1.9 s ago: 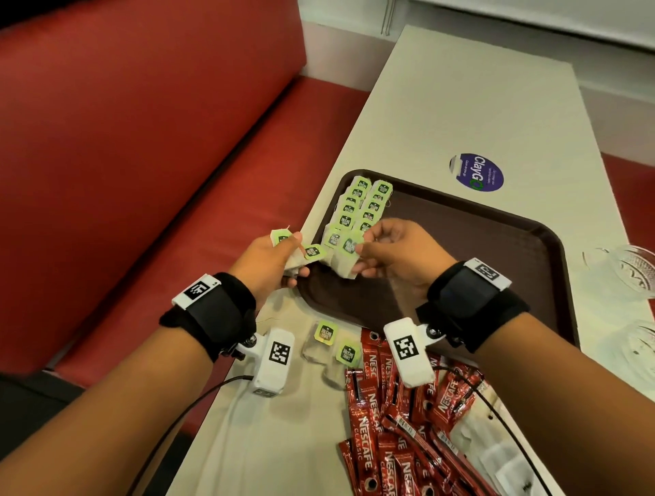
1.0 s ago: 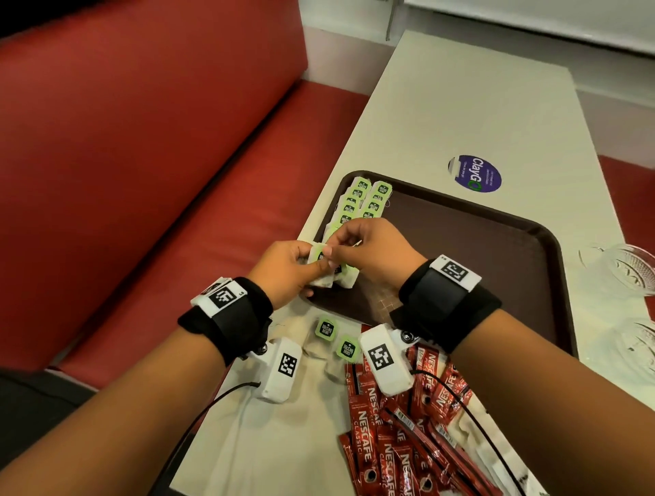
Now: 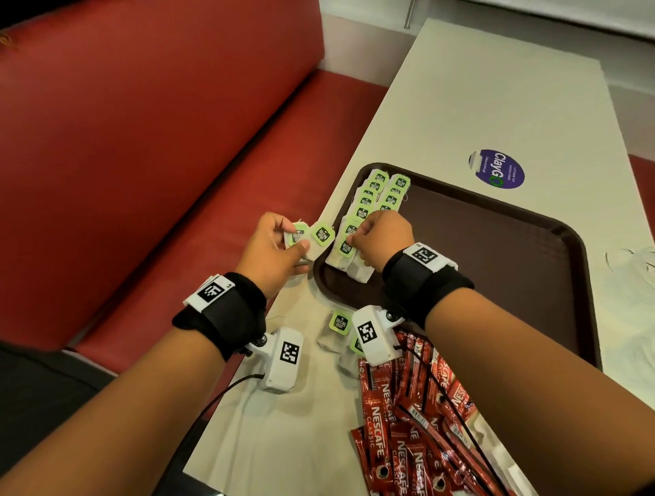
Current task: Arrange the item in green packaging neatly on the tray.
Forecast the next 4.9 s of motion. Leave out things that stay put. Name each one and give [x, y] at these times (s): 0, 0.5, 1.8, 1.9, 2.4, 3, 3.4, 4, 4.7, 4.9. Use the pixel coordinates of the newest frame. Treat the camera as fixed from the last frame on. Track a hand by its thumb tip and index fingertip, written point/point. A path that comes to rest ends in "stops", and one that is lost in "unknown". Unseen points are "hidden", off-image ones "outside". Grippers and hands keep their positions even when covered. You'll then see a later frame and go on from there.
bunch of green-tagged tea bags: [310, 239] [329, 243] [339, 263] [338, 263] [338, 263] [338, 263] hidden hidden hidden hidden
green-tagged tea bag: [319, 238] [350, 245] [361, 272] [361, 272] [361, 272] [361, 272] hidden hidden hidden hidden
green-tagged tea bag: [336, 329] [336, 329] [336, 329] [336, 329] [341, 325] [333, 315] [339, 267] [345, 273] [344, 279] [344, 279]
green-tagged tea bag: [353, 352] [353, 352] [353, 352] [353, 352] [351, 353] [358, 312] [363, 285] [364, 280] [363, 286] [363, 286]
left hand: [303, 242]/[293, 231] [332, 241]/[321, 233] [333, 253]/[331, 255] [338, 269]/[334, 272] [341, 331]/[334, 310] [319, 317]/[323, 303] [330, 272]/[326, 259] [340, 274]/[337, 262] [415, 453]/[448, 403] [362, 472]/[461, 448]
right hand: [346, 234]/[357, 240] [353, 243]/[363, 241] [363, 274]/[374, 271] [364, 306]/[371, 303] [354, 344]/[364, 327] [351, 318]/[359, 313] [366, 270]/[364, 264] [365, 273]/[372, 258] [438, 319]/[450, 321] [462, 376]/[472, 377]

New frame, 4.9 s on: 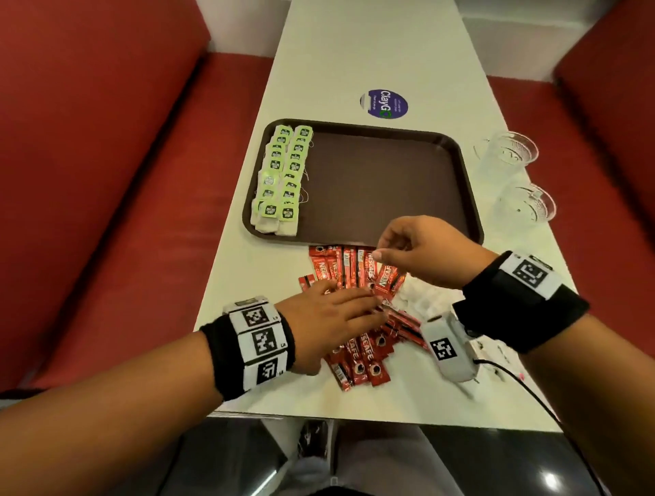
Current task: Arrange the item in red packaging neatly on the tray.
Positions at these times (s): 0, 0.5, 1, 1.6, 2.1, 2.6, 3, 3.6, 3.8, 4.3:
bunch of red Nescafe sachets: hidden hidden hidden hidden [377, 260] [361, 267] [340, 250] [325, 233] [321, 229] [325, 146]
red Nescafe sachet: hidden hidden [422, 401] [422, 401] [422, 401] [416, 405] [374, 359] [358, 361] [371, 344] hidden
left hand: [322, 355]/[387, 308] [351, 326]/[373, 307] [348, 313]/[356, 304] [354, 288]/[366, 283] [349, 274]/[361, 259] [336, 284]/[349, 254] [315, 271]/[324, 246] [317, 256]/[317, 251] [313, 250]/[318, 250] [325, 164]/[333, 161]
right hand: [370, 252]/[379, 252] [376, 262]/[386, 264] [372, 252]/[383, 254] [393, 238]/[402, 246] [399, 322]/[413, 318] [391, 371]/[387, 358] [342, 323]/[347, 310] [338, 343]/[350, 329] [335, 313]/[359, 307] [349, 109]/[350, 131]

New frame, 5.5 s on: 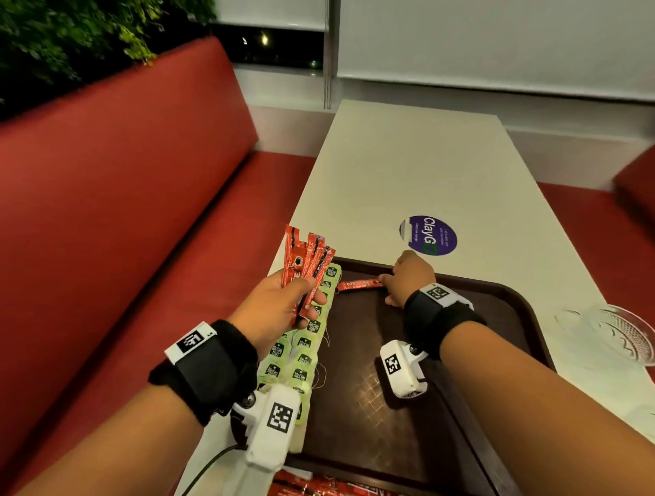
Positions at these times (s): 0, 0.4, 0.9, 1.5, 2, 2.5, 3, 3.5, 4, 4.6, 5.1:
bunch of red Nescafe sachets: [306, 266] [312, 255] [309, 257] [321, 264] [304, 260] [293, 250] [291, 253] [301, 262] [307, 264] [299, 261] [320, 263]
red Nescafe sachet: hidden hidden hidden hidden [340, 265] [361, 284] [364, 287] [358, 286] [358, 289] [357, 295] [357, 295]
red Nescafe sachet: hidden hidden hidden hidden hidden [312, 242] [311, 248] [322, 260] [347, 291] [339, 313] [351, 287]
left hand: [312, 277]/[322, 275] [320, 266]/[328, 266] [317, 266]/[325, 266] [333, 276]/[332, 267] [317, 261]/[325, 257] [302, 266]/[301, 250] [299, 268]/[301, 254] [309, 276]/[312, 263] [322, 281]/[323, 278] [315, 276]/[315, 277] [340, 287]/[337, 281]
right hand: [382, 277]/[399, 269] [377, 268]/[393, 268] [368, 280]/[375, 275] [338, 238]/[346, 254] [363, 262]/[364, 251] [387, 285]/[389, 278] [384, 285]/[392, 282] [372, 274]/[379, 278] [381, 270]/[373, 270] [352, 315]/[344, 299] [362, 284]/[357, 287]

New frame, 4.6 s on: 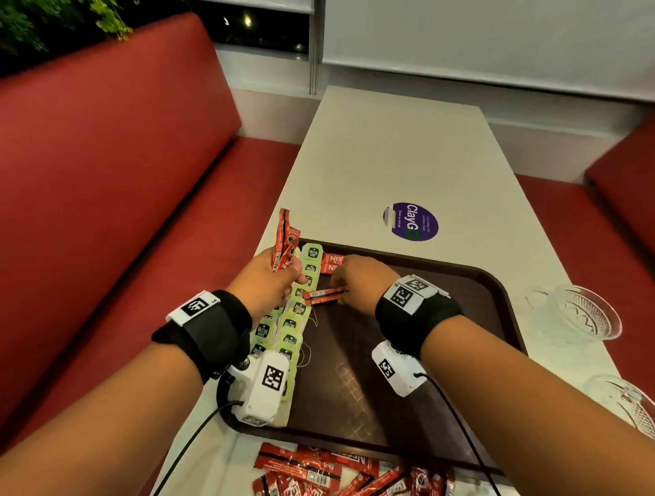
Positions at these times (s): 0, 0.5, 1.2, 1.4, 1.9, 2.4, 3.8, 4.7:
bunch of red Nescafe sachets: [285, 243] [306, 246] [294, 249] [290, 247] [284, 247] [283, 247] [280, 248] [296, 274]
red Nescafe sachet: [324, 296] [336, 270] [350, 285] [353, 289] [344, 282] hidden [345, 281] [345, 281]
red Nescafe sachet: hidden [306, 236] [315, 262] [321, 293] [321, 293] [317, 296] [342, 294] [344, 290]
left hand: [301, 258]/[300, 259] [325, 269]/[323, 263] [305, 257]/[304, 265] [300, 257]/[303, 264] [292, 257]/[299, 264] [292, 258]/[298, 267] [296, 252]/[296, 269] [299, 264]/[305, 272]
right hand: [337, 297]/[329, 283] [347, 267]/[341, 270] [374, 277]/[371, 281] [372, 284]/[380, 286] [358, 285]/[361, 282] [312, 289]/[333, 292] [359, 295]/[356, 292] [325, 249]/[327, 254]

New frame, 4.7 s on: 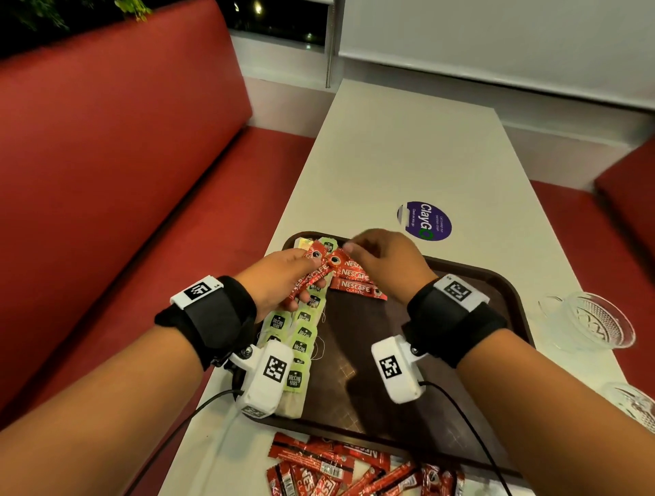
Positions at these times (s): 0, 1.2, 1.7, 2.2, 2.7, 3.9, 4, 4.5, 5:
red Nescafe sachet: [321, 270] [355, 297] stops
red Nescafe sachet: hidden hidden [348, 286] [359, 304] stops
handful of red Nescafe sachets: hidden hidden hidden hidden hidden hidden hidden outside [333, 458]
red Nescafe sachet: hidden hidden hidden hidden hidden [344, 481] [343, 483] [351, 473] [402, 417]
left hand: [318, 258]/[324, 266] [319, 266]/[322, 274] [344, 283]/[344, 286] [303, 266]/[305, 271] [288, 312]/[288, 319] outside outside outside [324, 406]/[339, 405]
right hand: [345, 244]/[346, 249] [376, 282]/[386, 288] [359, 282]/[363, 284] [383, 307]/[389, 311] [364, 317]/[385, 324] outside outside/[371, 493] [393, 492]/outside [361, 493]/[359, 476]

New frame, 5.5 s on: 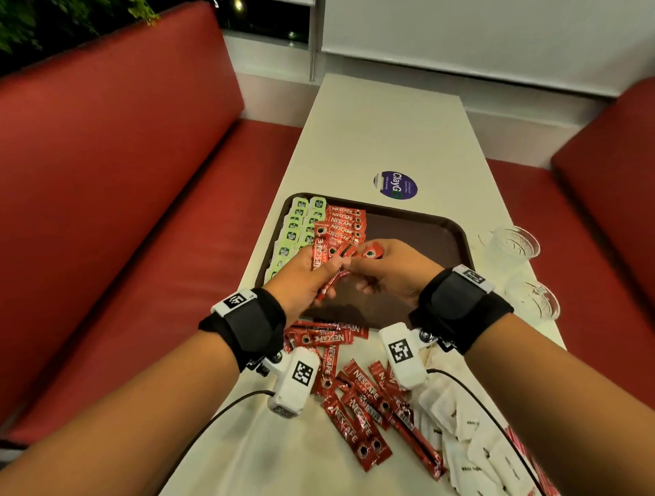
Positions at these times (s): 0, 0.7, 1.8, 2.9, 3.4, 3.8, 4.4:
handful of red Nescafe sachets: [332, 258] [297, 220] [297, 226] [289, 220] [283, 222] [292, 234] [288, 228]
red Nescafe sachet: [369, 252] [351, 251] [340, 251] [340, 245] stops
red Nescafe sachet: hidden hidden hidden hidden hidden [297, 250] [346, 265]
left hand: [342, 253]/[337, 253] [304, 222]/[306, 221] [306, 228]/[308, 226] [297, 225]/[300, 229] [290, 229]/[295, 235] [292, 241]/[312, 250] [290, 250]/[308, 256]
right hand: [343, 260]/[346, 266] [372, 252]/[369, 255] [355, 247]/[364, 249] [361, 248]/[359, 246] [355, 260]/[359, 260] [344, 235]/[356, 241] [370, 264]/[370, 266]

